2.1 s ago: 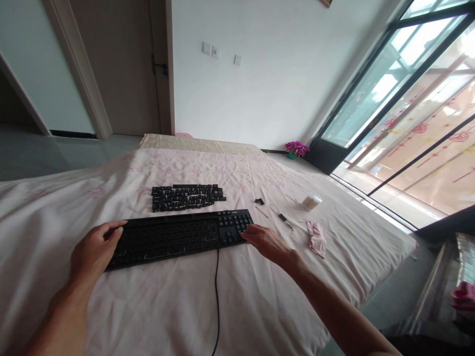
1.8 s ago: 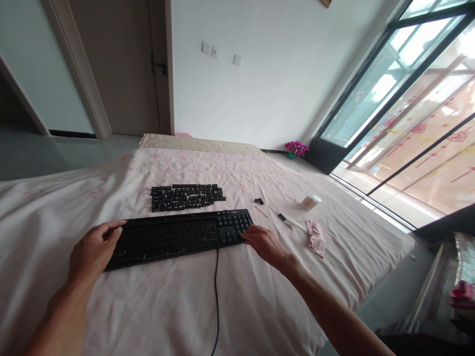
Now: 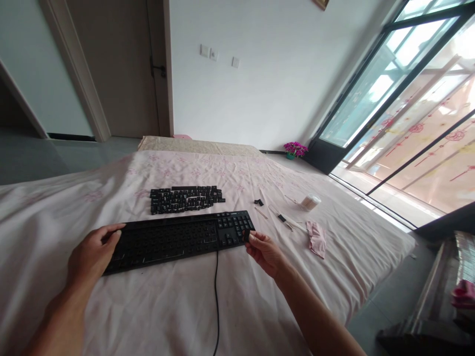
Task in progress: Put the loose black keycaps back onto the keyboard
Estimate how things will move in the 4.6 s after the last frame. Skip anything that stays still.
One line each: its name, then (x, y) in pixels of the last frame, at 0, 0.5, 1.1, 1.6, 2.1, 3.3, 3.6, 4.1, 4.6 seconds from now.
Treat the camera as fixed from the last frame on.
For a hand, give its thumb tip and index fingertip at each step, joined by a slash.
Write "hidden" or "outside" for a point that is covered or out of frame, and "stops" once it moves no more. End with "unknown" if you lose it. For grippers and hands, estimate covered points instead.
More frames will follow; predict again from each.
right hand: (249, 236)/(247, 235) (250, 237)/(249, 234) (247, 241)/(243, 238) (245, 241)/(241, 238) (245, 239)/(240, 236) (251, 246)/(240, 237) (254, 249)/(240, 238) (254, 250)/(241, 238) (247, 239)/(241, 240)

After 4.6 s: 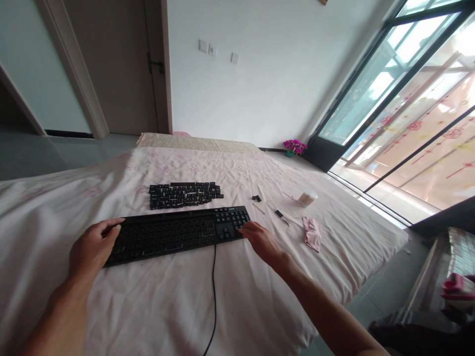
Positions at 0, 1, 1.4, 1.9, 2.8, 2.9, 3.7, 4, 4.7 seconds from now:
black wired keyboard: (178, 234) (179, 235) hidden hidden (170, 238) stops
square black keycap: (254, 198) (254, 198) (254, 198) (254, 197) (247, 200) (241, 209) (239, 233) stops
right hand: (245, 233)/(238, 234) (262, 229)/(252, 220) (251, 232)/(243, 224) (257, 198)/(254, 198) (248, 201)/(247, 200) (242, 211)/(241, 209) (240, 235)/(237, 235) (240, 235)/(237, 239) (241, 236)/(236, 234)

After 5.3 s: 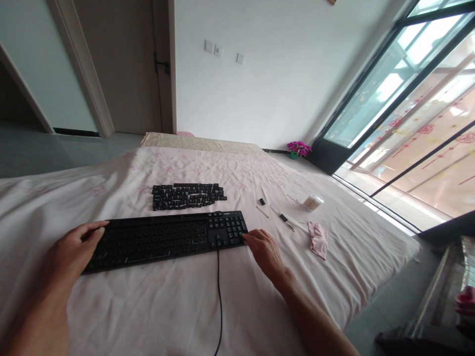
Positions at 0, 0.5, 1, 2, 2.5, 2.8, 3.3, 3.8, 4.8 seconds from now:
black wired keyboard: (170, 240) (171, 239) (172, 238) (180, 234) stops
square black keycap: (243, 236) (235, 257) (235, 257) (201, 250) (201, 251) stops
left hand: (105, 230)/(105, 224) (104, 230)/(105, 225) (103, 230)/(104, 224) (203, 256)/(205, 246) (202, 256)/(203, 248) (200, 255)/(205, 248) (200, 256)/(208, 246) (199, 255)/(201, 250) (200, 257)/(206, 250)
right hand: (246, 241)/(240, 237) (249, 239)/(244, 241) (240, 259)/(235, 253) (205, 249)/(200, 258) (205, 252)/(202, 262) (204, 254)/(200, 262) (203, 259)/(200, 259) (205, 256)/(200, 257) (204, 257)/(203, 262)

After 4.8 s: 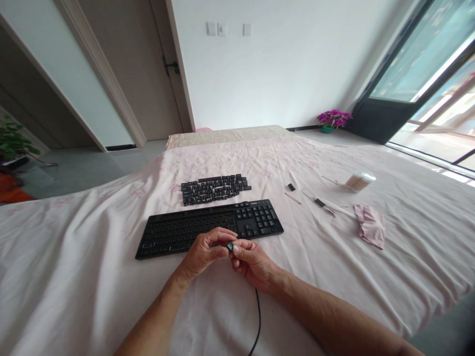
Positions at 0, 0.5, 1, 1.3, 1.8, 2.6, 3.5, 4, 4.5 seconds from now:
square black keycap: (230, 246) (224, 242) (228, 246) (234, 244) (275, 228) (273, 226) (273, 226) (274, 226) hidden
left hand: (229, 249)/(235, 242) (224, 241)/(230, 242) (226, 248)/(233, 246) (223, 245)/(232, 237) (145, 222)/(144, 219) (151, 225)/(150, 220) stops
right hand: (233, 249)/(234, 253) (232, 248)/(231, 246) (228, 252)/(219, 240) (238, 246)/(231, 239) (277, 230)/(272, 227) (275, 229)/(271, 232) (277, 229)/(272, 232) (277, 230)/(271, 229) (280, 233)/(271, 228)

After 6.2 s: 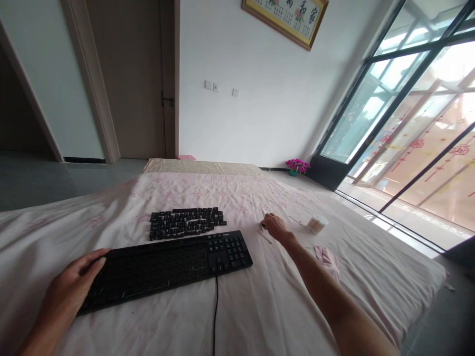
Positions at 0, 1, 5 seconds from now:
long black keycap: (263, 224) (249, 249) (246, 256)
right hand: (266, 227)/(263, 228) (249, 256)/(244, 247) (248, 260)/(244, 256)

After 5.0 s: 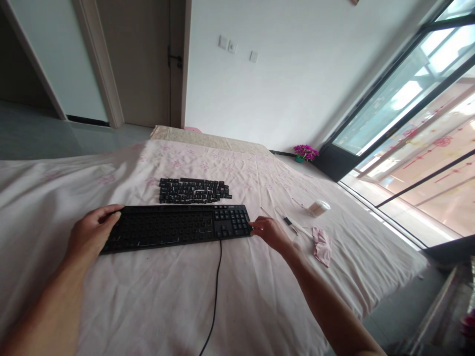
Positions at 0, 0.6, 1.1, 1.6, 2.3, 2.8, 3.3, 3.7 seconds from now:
black wired keyboard: hidden hidden (181, 228) (186, 226) (204, 224) stops
right hand: (252, 231)/(248, 227) (262, 243)/(249, 226) (264, 241)/(249, 226) (253, 223)/(251, 216) (261, 221)/(259, 216) (261, 221)/(260, 215) (262, 221)/(262, 214) (252, 223)/(251, 213)

